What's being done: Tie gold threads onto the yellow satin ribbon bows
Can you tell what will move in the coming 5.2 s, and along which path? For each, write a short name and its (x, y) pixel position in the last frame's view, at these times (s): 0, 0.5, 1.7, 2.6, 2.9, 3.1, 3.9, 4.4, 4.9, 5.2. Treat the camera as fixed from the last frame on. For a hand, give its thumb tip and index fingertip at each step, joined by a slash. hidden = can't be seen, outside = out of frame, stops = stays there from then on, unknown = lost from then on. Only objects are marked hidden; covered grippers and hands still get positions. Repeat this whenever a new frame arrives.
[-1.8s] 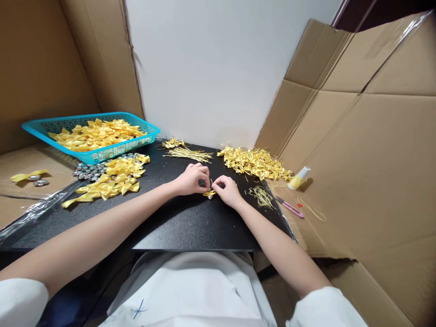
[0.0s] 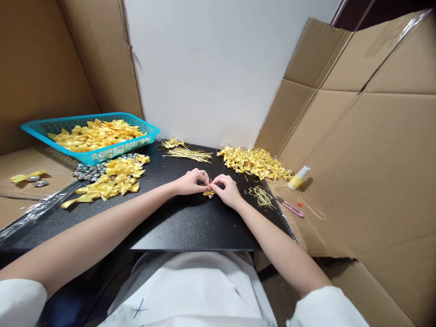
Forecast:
gold thread: hidden hidden hidden (205, 196) (202, 199) (203, 198) (202, 195) (208, 186) hidden hidden

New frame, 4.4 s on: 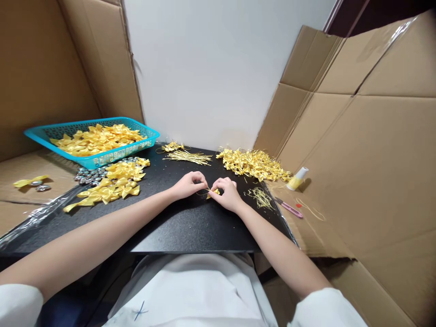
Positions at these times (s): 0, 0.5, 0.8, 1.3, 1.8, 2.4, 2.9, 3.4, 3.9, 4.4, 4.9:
yellow satin ribbon bow: (215, 193) (214, 194) (214, 193) (206, 195) (206, 193) (208, 194) (210, 194) (211, 194) (212, 190) (210, 185) (211, 187)
gold thread: (207, 188) hidden hidden hidden (199, 193) hidden hidden hidden (200, 198) hidden hidden
left hand: (207, 185)/(205, 189) (210, 192)/(209, 192) (210, 190)/(207, 192) (211, 186)/(207, 189) (201, 183)/(203, 182) (208, 190)/(203, 191) (209, 191)/(207, 193) (211, 191)/(207, 193) (212, 192)/(208, 193) (209, 182)/(212, 180) (211, 185)/(212, 185)
right hand: (209, 193)/(211, 195) (206, 194)/(210, 196) (208, 194)/(210, 196) (207, 193)/(207, 190) (210, 188)/(209, 191) (210, 187)/(209, 191) (210, 188)/(211, 191) (210, 186)/(210, 188) (212, 182)/(212, 186) (214, 181)/(214, 186) (212, 184)/(212, 188)

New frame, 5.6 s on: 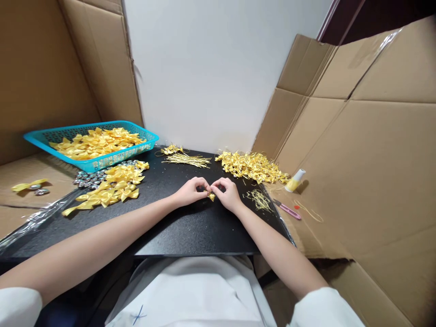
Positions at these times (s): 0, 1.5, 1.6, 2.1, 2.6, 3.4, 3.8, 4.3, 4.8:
yellow satin ribbon bow: (212, 196) (213, 197) (213, 197) (207, 200) (208, 197) (212, 189) (209, 187) (204, 186) (202, 186)
left hand: (210, 193)/(208, 194) (216, 190)/(211, 186) (217, 192)/(212, 186) (217, 195)/(211, 193) (213, 189)/(209, 191) (211, 187)/(207, 178) (210, 183)/(209, 177) (211, 189)/(211, 184) (212, 189)/(210, 186)

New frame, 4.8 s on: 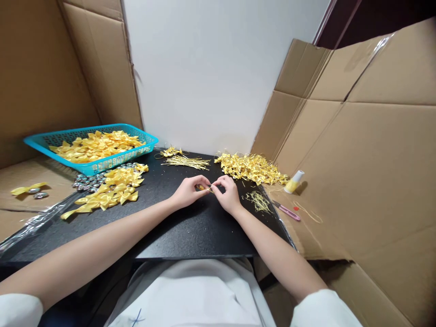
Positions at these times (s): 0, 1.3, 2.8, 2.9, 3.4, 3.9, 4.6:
yellow satin ribbon bow: (202, 188) (206, 193) stops
left hand: (211, 191)/(209, 188) (210, 192)/(209, 192) (211, 194)/(209, 196) (212, 194)/(209, 197) (212, 194)/(207, 199) (213, 192)/(207, 197) (211, 190)/(208, 194)
right hand: (213, 187)/(212, 189) (211, 191)/(211, 194) (211, 191)/(211, 194) (211, 191)/(211, 194) (209, 193)/(211, 196) stops

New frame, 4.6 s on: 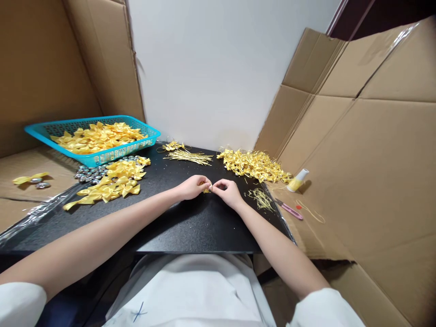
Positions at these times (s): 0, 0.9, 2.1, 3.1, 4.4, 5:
left hand: (213, 186)/(210, 190) (216, 186)/(210, 192) (216, 184)/(209, 190) (200, 185)/(204, 183) (209, 189)/(208, 190) (212, 190)/(210, 192)

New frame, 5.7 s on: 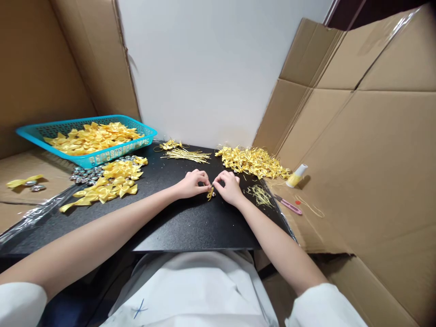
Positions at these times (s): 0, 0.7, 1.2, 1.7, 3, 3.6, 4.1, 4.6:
right hand: (213, 182)/(215, 186) (214, 183)/(214, 186) (213, 183)/(215, 186) (215, 180)/(215, 183) (219, 176)/(219, 179) (217, 178)/(217, 181) (214, 181)/(215, 184) (276, 197)/(280, 193)

